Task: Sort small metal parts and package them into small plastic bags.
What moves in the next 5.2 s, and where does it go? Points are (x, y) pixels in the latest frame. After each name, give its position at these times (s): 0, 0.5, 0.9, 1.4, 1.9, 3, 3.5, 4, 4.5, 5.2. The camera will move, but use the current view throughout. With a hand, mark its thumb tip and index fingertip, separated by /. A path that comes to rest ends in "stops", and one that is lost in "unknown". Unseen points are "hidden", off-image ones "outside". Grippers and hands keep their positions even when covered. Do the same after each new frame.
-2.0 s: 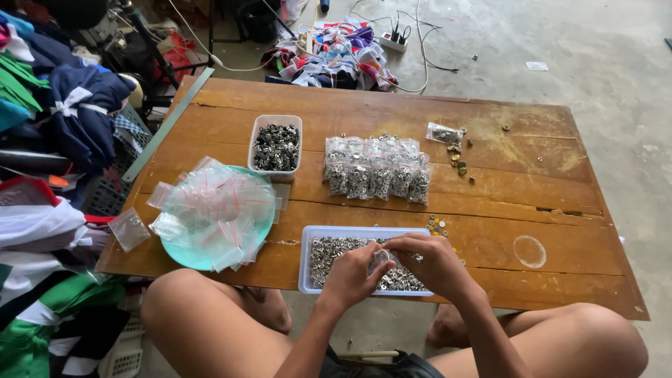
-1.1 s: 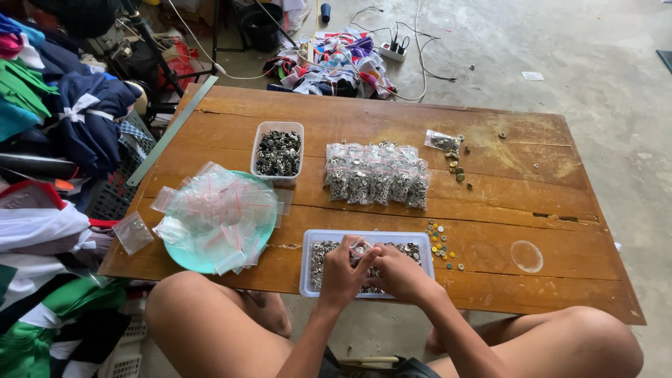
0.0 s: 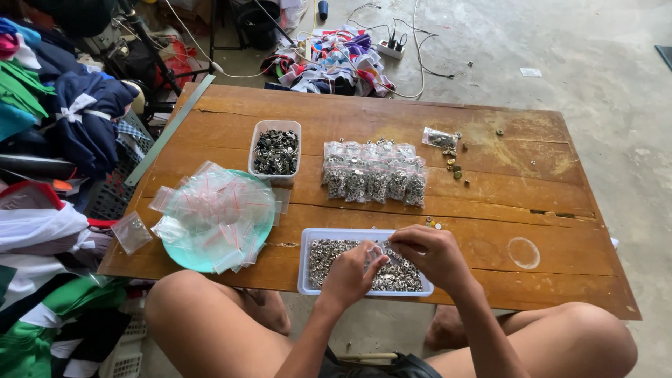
right hand: (397, 249)/(389, 241) (388, 259)/(376, 252) (388, 256)/(378, 250) (393, 249)/(388, 243) (384, 276)/(382, 273) (394, 288)/(390, 271) (392, 268)/(386, 267) (392, 265)/(385, 261) (400, 247)/(388, 241) (388, 251)/(380, 243)

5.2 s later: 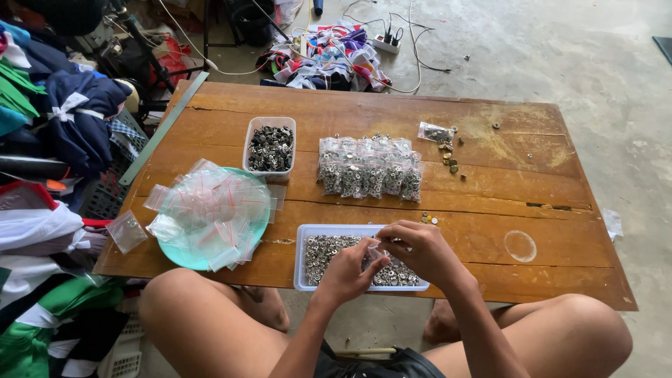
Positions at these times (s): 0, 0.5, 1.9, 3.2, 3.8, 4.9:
small clear zip bag: (372, 255) (368, 256) (369, 256) (357, 247) (358, 247) (368, 251)
left hand: (389, 261)/(381, 252) (390, 256)/(377, 256) (389, 258)/(381, 254) (377, 241)/(365, 242) (376, 243)/(366, 242) (385, 252)/(376, 246)
right hand: (385, 245)/(376, 238) (378, 244)/(370, 240) (381, 243)/(374, 237) (370, 281)/(365, 261) (375, 267)/(373, 264) (382, 243)/(376, 233)

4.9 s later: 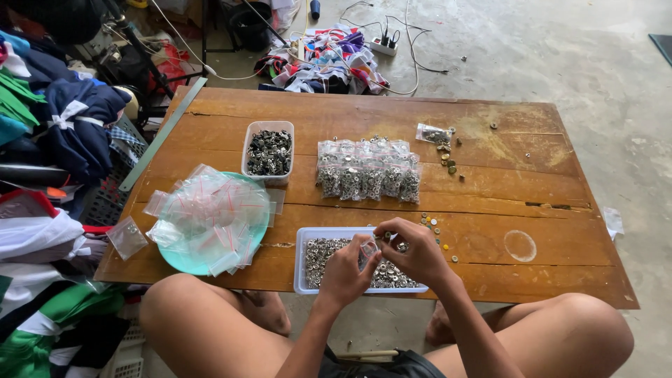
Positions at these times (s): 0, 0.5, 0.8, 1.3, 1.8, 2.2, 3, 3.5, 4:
small clear zip bag: (366, 252) (365, 253) (365, 254) (368, 256) (367, 255) (361, 250) (356, 251) (360, 240) (365, 249)
left hand: (383, 254)/(375, 247) (380, 254)/(374, 246) (382, 256)/(376, 249) (384, 255)/(376, 250) (385, 255)/(376, 251) (374, 245)/(372, 246) (379, 252)/(361, 244) (375, 253)/(362, 227) (384, 255)/(376, 245)
right hand: (380, 245)/(375, 235) (380, 250)/(369, 243) (378, 248)/(367, 246) (377, 246)/(366, 242) (379, 243)/(371, 240) (375, 262)/(373, 258) (375, 269)/(371, 265) (387, 266)/(379, 267) (392, 234)/(385, 227)

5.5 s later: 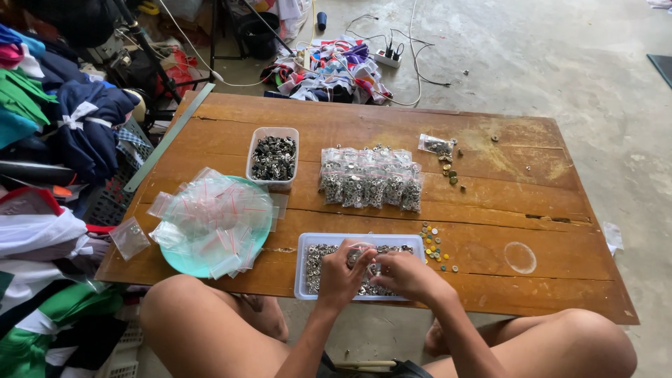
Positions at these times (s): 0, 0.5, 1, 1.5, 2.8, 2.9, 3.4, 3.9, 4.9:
small clear zip bag: (358, 255) (357, 256) (366, 260) (373, 264) (370, 263) (368, 264) (374, 259) (378, 259) (370, 259)
left hand: (378, 251)/(370, 251) (377, 254)/(368, 249) (387, 263)/(376, 255) (388, 267)/(378, 258) (389, 263)/(381, 257) (387, 267)/(383, 254) (383, 269)/(384, 255) (385, 270)/(382, 262) (387, 266)/(381, 263)
right hand: (375, 279)/(371, 268) (379, 281)/(378, 278) (394, 249)/(384, 240) (388, 259)/(373, 251) (387, 252)/(373, 246) (386, 261)/(375, 254) (389, 258)/(382, 257) (394, 255)/(386, 249) (391, 262)/(378, 250)

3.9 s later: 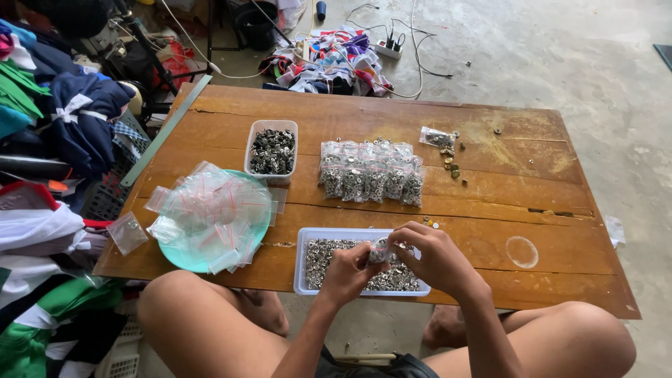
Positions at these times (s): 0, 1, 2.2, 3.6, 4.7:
small clear zip bag: (379, 253) (371, 254) (356, 246) (373, 254) (343, 246)
left hand: (385, 265)/(383, 256) (388, 260)/(381, 257) (381, 248)/(366, 239) (392, 257)/(383, 252) (363, 243)/(350, 240)
right hand: (395, 250)/(387, 243) (391, 256)/(378, 245) (369, 283)/(370, 278) (399, 239)/(392, 236) (371, 274)/(365, 275)

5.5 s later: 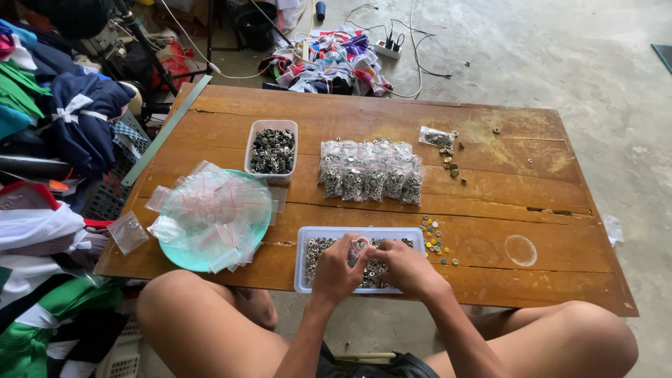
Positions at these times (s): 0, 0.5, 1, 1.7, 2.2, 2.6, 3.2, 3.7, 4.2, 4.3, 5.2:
small clear zip bag: (358, 250) (358, 251) (360, 252) (368, 257) (369, 257) (361, 252) (358, 251) (354, 255) (364, 256) (367, 257) (372, 259)
left hand: (376, 250)/(366, 245) (377, 252)/(367, 247) (378, 252)/(368, 247) (382, 262)/(373, 254) (380, 262)/(373, 254) (377, 250)/(368, 251) (377, 250)/(363, 248) (375, 249)/(358, 255) (389, 263)/(367, 255) (388, 265)/(370, 252) (388, 269)/(374, 255)
right hand: (378, 280)/(371, 263) (384, 270)/(377, 267) (390, 263)/(381, 258) (392, 252)/(380, 247) (395, 248)/(386, 243) (400, 268)/(394, 269) (378, 280)/(374, 278) (385, 268)/(379, 269) (391, 246)/(386, 234) (396, 244)/(386, 234) (392, 251)/(379, 246)

